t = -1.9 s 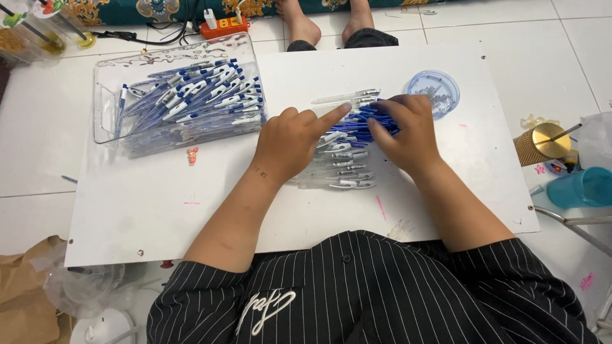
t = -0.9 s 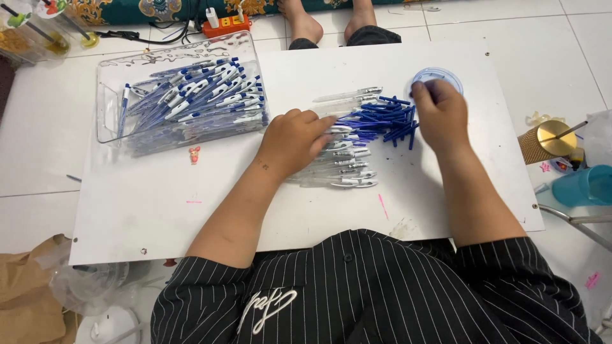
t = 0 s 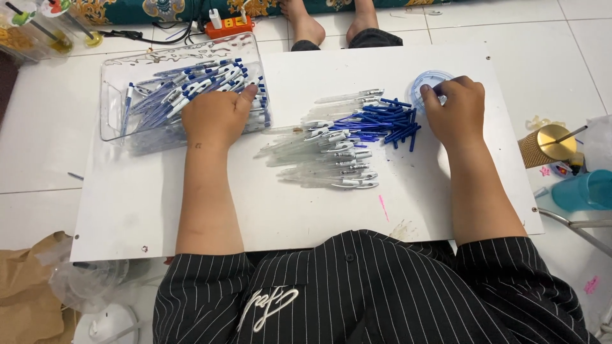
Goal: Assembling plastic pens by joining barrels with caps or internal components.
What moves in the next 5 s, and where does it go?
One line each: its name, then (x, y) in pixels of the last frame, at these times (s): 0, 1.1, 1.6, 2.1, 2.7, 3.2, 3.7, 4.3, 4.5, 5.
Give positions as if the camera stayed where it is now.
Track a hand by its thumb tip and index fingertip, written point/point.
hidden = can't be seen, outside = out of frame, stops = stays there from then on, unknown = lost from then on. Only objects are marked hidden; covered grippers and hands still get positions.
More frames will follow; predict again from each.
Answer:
clear pen barrel with white clip: (239, 90) (338, 126) (338, 136) (321, 121) (325, 127) (326, 125) (306, 106) (318, 124) (319, 125) (336, 134)
short blue pen plunger: hidden hidden hidden (411, 94) (396, 83) stops
thin blue ink refill: hidden hidden hidden hidden hidden (363, 124) (389, 108) hidden hidden hidden
left hand: (249, 80)/(239, 119) (339, 130)/(337, 121) (351, 146)/(361, 132) (324, 124)/(346, 107) (336, 128)/(339, 131) (332, 126)/(355, 122) (304, 114)/(333, 101) (351, 138)/(355, 141) (351, 138)/(356, 142) (332, 142)/(336, 129)
right hand: (426, 87)/(434, 91) (359, 142)/(357, 129) (367, 144)/(362, 153) (435, 94)/(424, 105) (365, 142)/(358, 125) (369, 130)/(362, 127) (411, 108)/(402, 106) (368, 128)/(347, 135) (372, 123)/(350, 138) (436, 72)/(427, 82)

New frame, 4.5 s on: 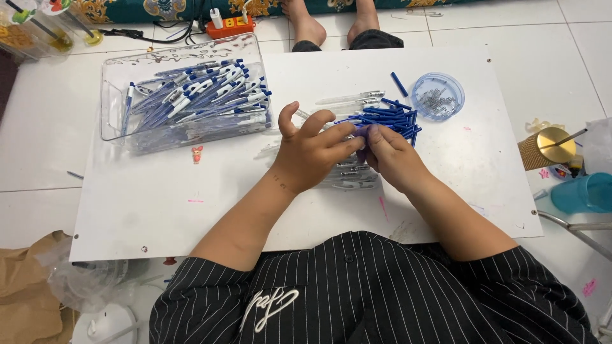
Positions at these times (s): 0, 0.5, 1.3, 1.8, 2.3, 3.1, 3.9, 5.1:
clear pen barrel with white clip: (320, 124) (338, 134) (303, 129) hidden hidden hidden hidden hidden
clear pen barrel with white clip: hidden hidden (253, 87) (341, 135) (344, 139) (323, 118) (329, 130) (314, 117)
short blue pen plunger: hidden hidden hidden (366, 138) (361, 147) (391, 102) (397, 96) (397, 96)
thin blue ink refill: hidden hidden hidden hidden hidden hidden (359, 137) (364, 120)
left hand: (352, 138)/(357, 142) (333, 142)/(338, 129) (259, 71)/(242, 99) (357, 142)/(329, 132) (356, 146)/(342, 130) (334, 130)/(346, 112) (340, 127)/(352, 128) (321, 116)/(332, 120)
right hand: (374, 124)/(351, 138) (439, 73)/(429, 82) (430, 83)/(433, 82) (363, 139)/(359, 132) (369, 139)/(362, 153) (395, 117)/(398, 105) (355, 144)/(355, 138) (381, 123)/(375, 115)

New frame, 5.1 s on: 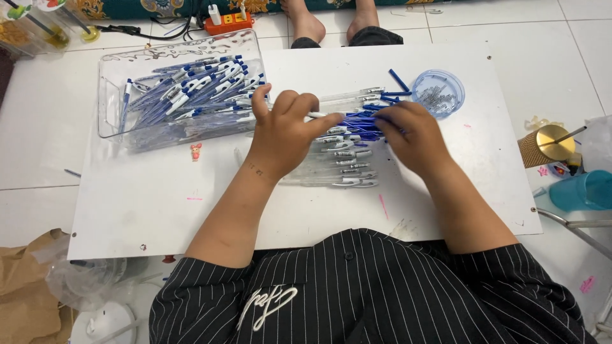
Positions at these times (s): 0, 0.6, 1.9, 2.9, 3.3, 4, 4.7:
clear pen barrel with white clip: (239, 159) (239, 159) (239, 159) (295, 223) (326, 195) stops
clear pen barrel with white clip: (314, 115) (323, 121) (334, 130) hidden hidden hidden hidden
clear pen barrel with white clip: hidden hidden hidden hidden hidden (184, 70) (346, 136)
left hand: (321, 114)/(332, 117) (330, 122)/(341, 126) (328, 142)/(336, 133) (275, 213)/(282, 211) (308, 185)/(302, 182) (183, 80)/(175, 75) (344, 144)/(362, 131)
right hand: (381, 120)/(375, 113) (376, 127)/(371, 111) (422, 96)/(424, 88) (426, 99)/(427, 92) (428, 96)/(434, 88) (420, 95)/(419, 87) (359, 140)/(360, 153)

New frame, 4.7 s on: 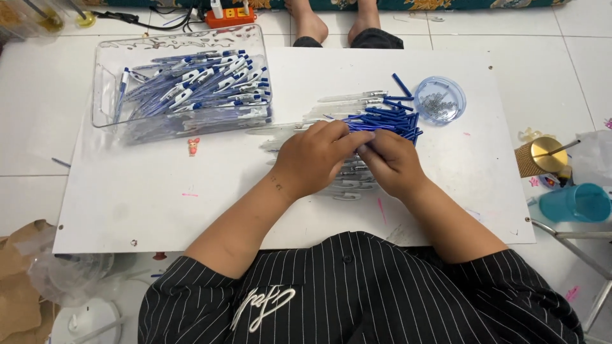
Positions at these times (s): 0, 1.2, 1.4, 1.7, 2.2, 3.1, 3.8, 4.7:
clear pen barrel with white clip: (349, 140) (331, 129) (322, 118) (327, 118) (365, 151) (354, 147) hidden hidden
thin blue ink refill: hidden (362, 129) (380, 114) (374, 117) hidden hidden hidden hidden
left hand: (347, 148)/(366, 135) (328, 133)/(355, 128) (317, 123)/(340, 115) (328, 128)/(350, 106) (375, 157)/(378, 161) (352, 164)/(356, 164) (313, 109)/(309, 102) (252, 67)/(235, 80)
right hand: (362, 144)/(362, 157) (371, 128)/(367, 124) (401, 111)/(397, 109) (391, 117)/(390, 116) (381, 126)/(354, 143) (367, 134)/(358, 165) (429, 93)/(434, 91) (426, 93)/(440, 74)

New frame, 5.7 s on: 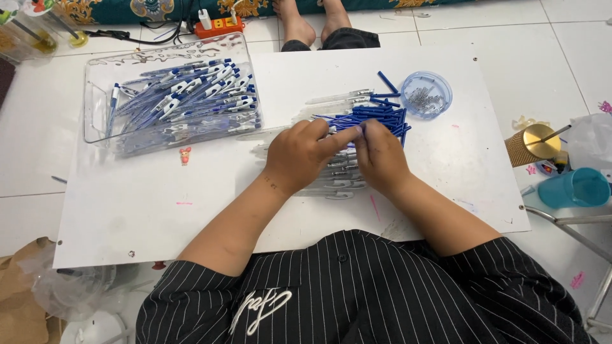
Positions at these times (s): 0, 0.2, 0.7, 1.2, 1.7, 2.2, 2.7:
clear pen barrel with white clip: (333, 132) (318, 128) (311, 125) (299, 112) (326, 134) (325, 143) hidden
left hand: (344, 142)/(356, 127) (323, 129)/(351, 117) (310, 125)/(339, 117) (293, 113)/(318, 104) (336, 141)/(332, 144) (323, 145)/(324, 137) (270, 94)/(253, 88)
right hand: (357, 130)/(357, 139) (391, 109)/(383, 118) (389, 107)/(386, 100) (397, 108)/(392, 104) (346, 158)/(335, 145) (389, 120)/(386, 111) (430, 94)/(437, 91)

